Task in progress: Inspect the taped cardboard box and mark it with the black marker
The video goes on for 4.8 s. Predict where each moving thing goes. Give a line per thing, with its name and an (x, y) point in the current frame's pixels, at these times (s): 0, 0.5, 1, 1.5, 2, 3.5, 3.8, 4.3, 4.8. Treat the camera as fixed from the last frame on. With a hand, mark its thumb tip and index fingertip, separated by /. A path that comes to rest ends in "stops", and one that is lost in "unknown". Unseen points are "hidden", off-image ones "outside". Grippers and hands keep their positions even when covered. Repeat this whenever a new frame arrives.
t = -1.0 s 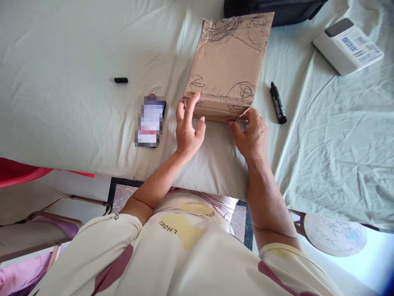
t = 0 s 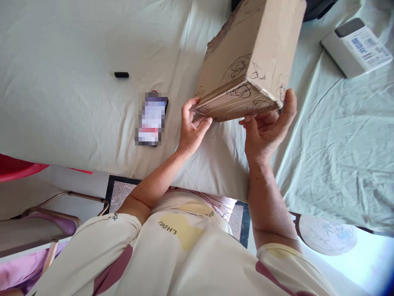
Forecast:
taped cardboard box: (249, 62) (243, 57) (243, 55) (237, 58) (248, 56) (280, 59) (271, 57) (244, 79) (240, 74)
left hand: (212, 114)/(198, 97) (204, 111)/(197, 104) (215, 116)/(205, 102) (215, 115)/(201, 101) (217, 124)/(193, 92) (213, 119)/(210, 101) (186, 104)/(201, 92) (196, 104)/(199, 96) (189, 101)/(190, 95)

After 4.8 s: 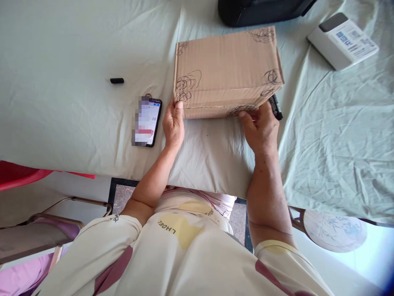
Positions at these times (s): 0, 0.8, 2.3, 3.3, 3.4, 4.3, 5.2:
taped cardboard box: (227, 74) (234, 76) (219, 53) (253, 53) (247, 57) (229, 63) (227, 64)
left hand: (179, 101)/(182, 96) (215, 117)/(173, 93) (197, 121)/(198, 101) (196, 129)/(185, 102) (198, 124)/(185, 97) (211, 121)/(190, 91) (203, 111)/(206, 88)
right hand: (238, 113)/(247, 107) (217, 118)/(255, 100) (234, 115)/(247, 90) (216, 125)/(231, 91) (221, 123)/(237, 88) (217, 124)/(232, 105) (220, 125)/(226, 112)

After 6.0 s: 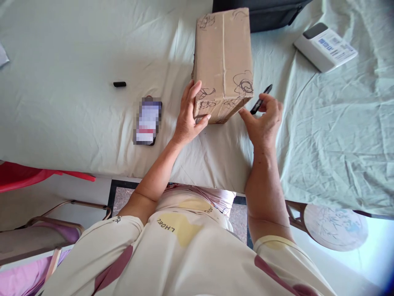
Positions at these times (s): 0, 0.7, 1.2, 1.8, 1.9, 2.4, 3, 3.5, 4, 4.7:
black marker: (261, 99) (220, 130) (219, 130) (281, 90) (272, 94) (263, 93) (268, 100) stops
left hand: (205, 112)/(194, 84) (209, 116)/(194, 83) (208, 114)/(194, 81) (205, 114)/(189, 85) (206, 114)/(191, 86) (206, 114)/(191, 86) (204, 115)/(190, 92) (206, 117)/(193, 88) (201, 117)/(191, 89) (197, 117)/(190, 91)
right hand: (241, 109)/(256, 95) (211, 137)/(210, 129) (213, 135)/(210, 128) (261, 100)/(272, 86) (254, 102)/(266, 90) (248, 110)/(257, 100) (220, 124)/(225, 113) (222, 122)/(227, 116) (222, 117)/(227, 104) (221, 119)/(225, 103)

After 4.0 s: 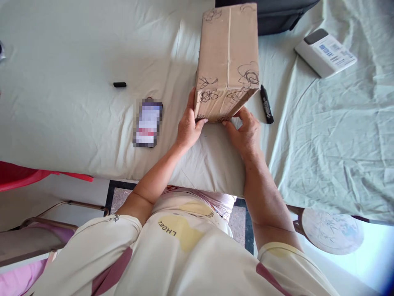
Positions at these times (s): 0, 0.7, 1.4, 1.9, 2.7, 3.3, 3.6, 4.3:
taped cardboard box: (228, 62) (227, 66) (230, 66) (228, 67) (224, 74) (224, 64) stops
left hand: (202, 119)/(192, 92) (198, 119)/(191, 93) (200, 123)/(198, 102) (193, 122)/(196, 104) (196, 119)/(191, 93) (203, 93)/(204, 70) (202, 95)/(205, 71) (208, 96)/(200, 71)
right hand: (223, 120)/(228, 107) (222, 122)/(226, 106) (227, 124)/(229, 120) (225, 123)/(227, 114) (230, 120)/(228, 108) (230, 120)/(226, 108) (228, 122)/(226, 110) (226, 119)/(225, 107)

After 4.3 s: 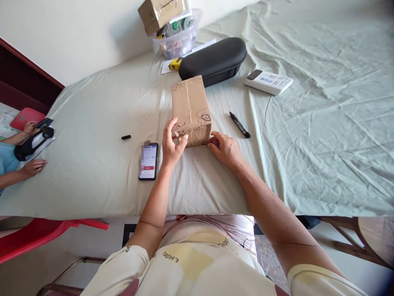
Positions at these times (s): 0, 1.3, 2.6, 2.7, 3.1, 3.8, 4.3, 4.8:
black marker: (239, 125) (239, 125) (239, 125) (239, 125) (239, 125) (237, 125) (240, 122) (202, 150)
left hand: (185, 133)/(175, 119) (204, 126)/(195, 113) (203, 126)/(199, 115) (202, 127)/(199, 114) (200, 129)/(193, 111) (184, 131)/(186, 119) (188, 132)/(184, 119) (192, 135)/(181, 119)
right hand: (210, 144)/(206, 136) (211, 146)/(207, 137) (211, 148)/(207, 139) (210, 147)/(207, 138) (211, 147)/(207, 137) (238, 133)/(236, 124) (230, 131)/(235, 120) (200, 154)/(197, 152)

